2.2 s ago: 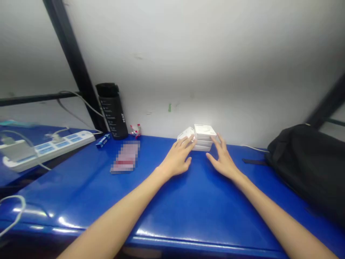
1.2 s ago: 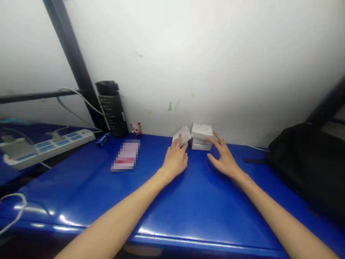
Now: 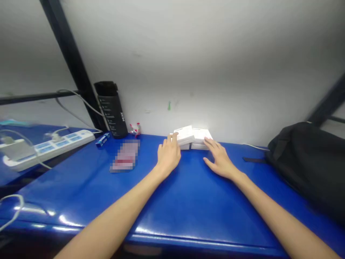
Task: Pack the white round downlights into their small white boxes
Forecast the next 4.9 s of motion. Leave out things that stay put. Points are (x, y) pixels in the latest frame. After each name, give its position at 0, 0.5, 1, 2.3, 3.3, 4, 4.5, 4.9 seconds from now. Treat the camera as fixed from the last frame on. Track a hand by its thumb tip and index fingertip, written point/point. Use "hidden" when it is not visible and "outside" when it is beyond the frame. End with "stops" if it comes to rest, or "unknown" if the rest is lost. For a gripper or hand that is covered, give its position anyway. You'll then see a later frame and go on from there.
small white box: (184, 135) (183, 133) (176, 134) (180, 134) stops
left hand: (177, 144)/(178, 135) (185, 149)/(191, 141) (183, 152)/(186, 143) (187, 157)/(190, 153) stops

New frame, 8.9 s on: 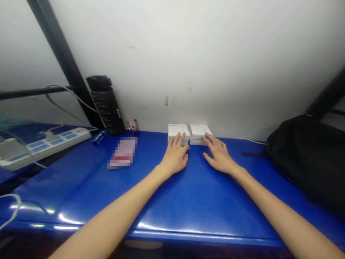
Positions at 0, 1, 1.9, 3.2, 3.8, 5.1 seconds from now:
small white box: (200, 131) (201, 131) (199, 132) (213, 138) (225, 140) (242, 152)
small white box: (198, 142) (198, 142) (198, 142) (198, 142) (198, 142) (220, 132)
white round downlight: hidden hidden hidden hidden (188, 152) (164, 146)
left hand: (186, 155)/(189, 151) (185, 154)/(187, 148) (181, 147)/(184, 141) (187, 140)/(199, 148) (187, 144)/(185, 144) (190, 137)/(192, 138)
right hand: (205, 153)/(202, 137) (206, 151)/(204, 134) (207, 150)/(206, 135) (220, 142)/(232, 128) (217, 143)/(235, 128) (217, 141)/(234, 123)

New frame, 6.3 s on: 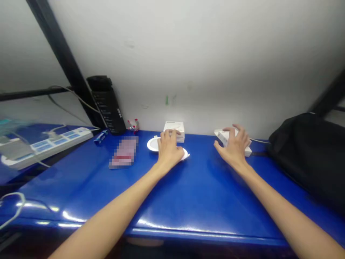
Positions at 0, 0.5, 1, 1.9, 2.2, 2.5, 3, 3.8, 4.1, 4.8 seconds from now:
small white box: (174, 127) (196, 138) (202, 142) (211, 135) (212, 133) (212, 135) (242, 135) (233, 133) (233, 133) (240, 134)
small white box: (179, 138) (179, 138) (179, 138) (179, 138) (179, 138) (179, 138) (179, 138) (179, 138) (179, 138) (193, 140)
white round downlight: (155, 145) (147, 139) stops
white round downlight: (180, 154) (168, 152) (168, 152) (168, 152) (157, 153) stops
white round downlight: hidden hidden hidden hidden hidden (193, 145) (190, 146) (185, 150) stops
left hand: (177, 147)/(179, 135) (177, 136)/(177, 127) (198, 149)/(197, 138) (192, 152)/(196, 143) (183, 149)/(188, 143) (193, 156)/(194, 138) (195, 153)/(191, 152) (196, 150)/(184, 152) (175, 138)/(169, 133) (184, 142)/(186, 135)
right hand: (217, 141)/(223, 131) (200, 153)/(203, 135) (203, 156)/(203, 139) (210, 138)/(220, 124) (211, 138)/(225, 122) (210, 139)/(223, 122) (228, 133)/(261, 124) (221, 139)/(230, 126) (219, 138)/(226, 126) (198, 153)/(198, 146)

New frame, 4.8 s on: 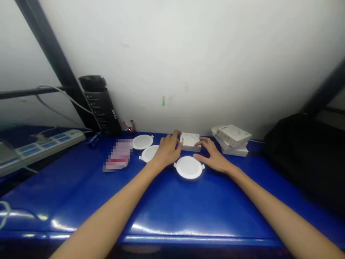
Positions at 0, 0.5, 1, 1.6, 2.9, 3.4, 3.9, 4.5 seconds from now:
small white box: (190, 141) (194, 144) (197, 145) (196, 145) (220, 132) (218, 140) (237, 125) (207, 136)
white round downlight: (189, 167) (190, 167) (162, 144) (159, 150) (161, 144) stops
white round downlight: hidden hidden hidden hidden hidden (195, 155) (193, 158) (141, 134)
left hand: (182, 143)/(183, 136) (199, 181)/(202, 159) (175, 146)/(172, 137) (164, 156)/(158, 145) (184, 139)/(189, 144) (188, 143)/(194, 147) (196, 153)/(196, 145) (142, 135)/(146, 131)
right hand: (195, 154)/(195, 147) (199, 155)/(201, 148) (195, 153)/(203, 138) (195, 155)/(203, 140) (224, 142)/(235, 125) (225, 142)/(230, 124) (228, 129)/(254, 124) (201, 148)/(213, 132)

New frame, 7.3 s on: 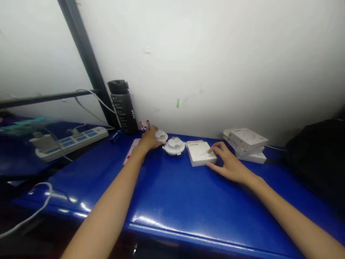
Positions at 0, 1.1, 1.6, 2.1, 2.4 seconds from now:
left hand: (163, 143)/(157, 130) (166, 136)/(156, 126) (167, 137)/(156, 127) (159, 132)/(156, 128) (159, 132)/(156, 128)

